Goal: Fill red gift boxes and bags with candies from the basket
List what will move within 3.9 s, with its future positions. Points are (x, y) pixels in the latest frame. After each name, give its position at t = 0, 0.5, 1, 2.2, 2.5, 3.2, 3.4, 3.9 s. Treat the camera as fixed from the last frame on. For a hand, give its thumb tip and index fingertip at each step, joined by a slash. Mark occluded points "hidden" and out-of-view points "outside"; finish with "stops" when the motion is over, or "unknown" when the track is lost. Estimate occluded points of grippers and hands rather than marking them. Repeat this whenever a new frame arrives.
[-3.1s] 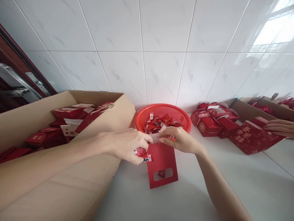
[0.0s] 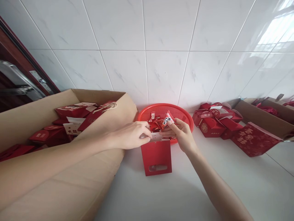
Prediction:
red gift bag with window: (157, 157) (155, 152) (155, 156) (157, 146) (164, 141) (167, 136) (166, 137) (164, 147)
red and white candy with black lettering: (167, 120) (164, 127) (154, 150) hidden hidden hidden hidden hidden
left hand: (149, 138)/(146, 145) (151, 148)/(153, 140) (151, 150)/(154, 142) (153, 123)/(155, 122) (155, 124)/(156, 125) (157, 121)/(160, 114) (158, 121)/(160, 120) (157, 123)/(158, 122)
right hand: (166, 121)/(169, 126) (164, 130)/(167, 130) (159, 146)/(151, 147) (170, 128)/(169, 114) (172, 127)/(165, 124) (176, 121)/(171, 124) (175, 121)/(170, 123) (172, 126)/(166, 117)

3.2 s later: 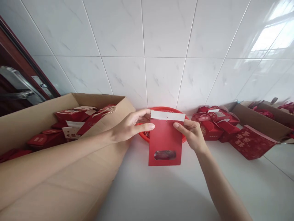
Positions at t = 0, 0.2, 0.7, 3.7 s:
red gift bag with window: (165, 139) (165, 140) (162, 151) (156, 163)
left hand: (156, 125)/(159, 117) (156, 124)/(158, 123) (156, 127)/(157, 126) (157, 148)/(154, 152)
right hand: (174, 124)/(170, 127) (173, 125)/(168, 127) (170, 129)/(164, 121) (198, 163)/(191, 164)

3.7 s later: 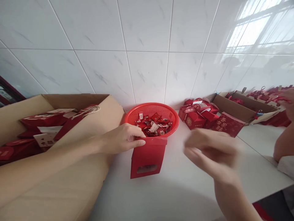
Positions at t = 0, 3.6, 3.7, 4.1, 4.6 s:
red gift bag with window: (147, 158) (224, 116) stops
gift bag with cartoon couple: (47, 119) hidden (73, 58) (172, 135) (162, 157)
right hand: (181, 149)/(176, 151) (185, 134)/(183, 135) (183, 133)/(181, 134) (198, 125)/(184, 127) (169, 138)/(167, 142)

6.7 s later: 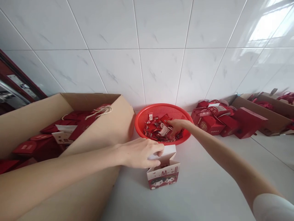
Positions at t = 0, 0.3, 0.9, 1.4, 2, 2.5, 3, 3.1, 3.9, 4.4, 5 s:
left hand: (158, 162)/(155, 159) (158, 163)/(155, 160) (158, 164)/(156, 161) (158, 164)/(155, 161) (158, 165)/(156, 161) (158, 165)/(156, 161) (157, 164)/(155, 160) (157, 164)/(155, 160) (153, 124)/(153, 124) (153, 129)/(151, 131) (153, 130)/(151, 132)
right hand: (171, 137)/(166, 124) (159, 122)/(162, 123) (160, 140)/(155, 143) (165, 133)/(161, 126) (167, 125)/(164, 124) (168, 140)/(160, 131) (157, 131)/(149, 128) (155, 130)/(151, 129) (151, 121)/(154, 123) (171, 137)/(165, 138) (173, 123)/(167, 122)

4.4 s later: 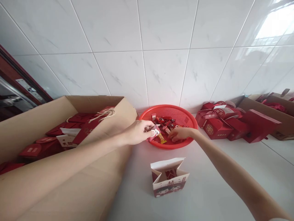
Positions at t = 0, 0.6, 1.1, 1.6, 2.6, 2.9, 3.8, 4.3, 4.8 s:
red candy packet with white label: hidden hidden hidden hidden hidden hidden hidden (174, 129) (169, 123)
right hand: (175, 140)/(169, 142) (177, 126)/(171, 124) (173, 131)/(171, 130) (168, 131)/(169, 132) (179, 134)/(173, 126) (183, 140)/(175, 134) (178, 136)/(177, 133) (174, 127)/(181, 129) (171, 122)/(170, 125)

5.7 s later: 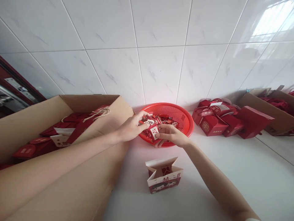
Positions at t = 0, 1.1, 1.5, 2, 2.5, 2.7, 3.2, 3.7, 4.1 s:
bunch of red and white candies: (150, 124) (147, 128) (147, 128) (147, 128) (147, 124) (148, 122) (152, 124) (154, 124) (157, 130)
red candy packet with white label: (154, 132) (150, 137) (149, 137) (149, 138) (151, 132) (153, 130) (158, 133) (162, 135) (165, 144)
small red and gold candy: hidden hidden hidden (163, 124) (158, 129) (160, 127) (167, 153) hidden hidden
left hand: (151, 124)/(150, 119) (148, 129)/(149, 122) (148, 129)/(150, 122) (147, 130)/(150, 123) (150, 126)/(150, 118) (153, 125)/(151, 116) (156, 126)/(155, 116) (158, 128)/(158, 115) (160, 135)/(163, 121)
right hand: (155, 136)/(153, 135) (169, 134)/(166, 134) (169, 132)/(162, 129) (166, 125)/(164, 127) (159, 129)/(160, 131) (157, 131)/(162, 124) (166, 157)/(164, 149) (168, 139)/(176, 138) (171, 131)/(170, 127)

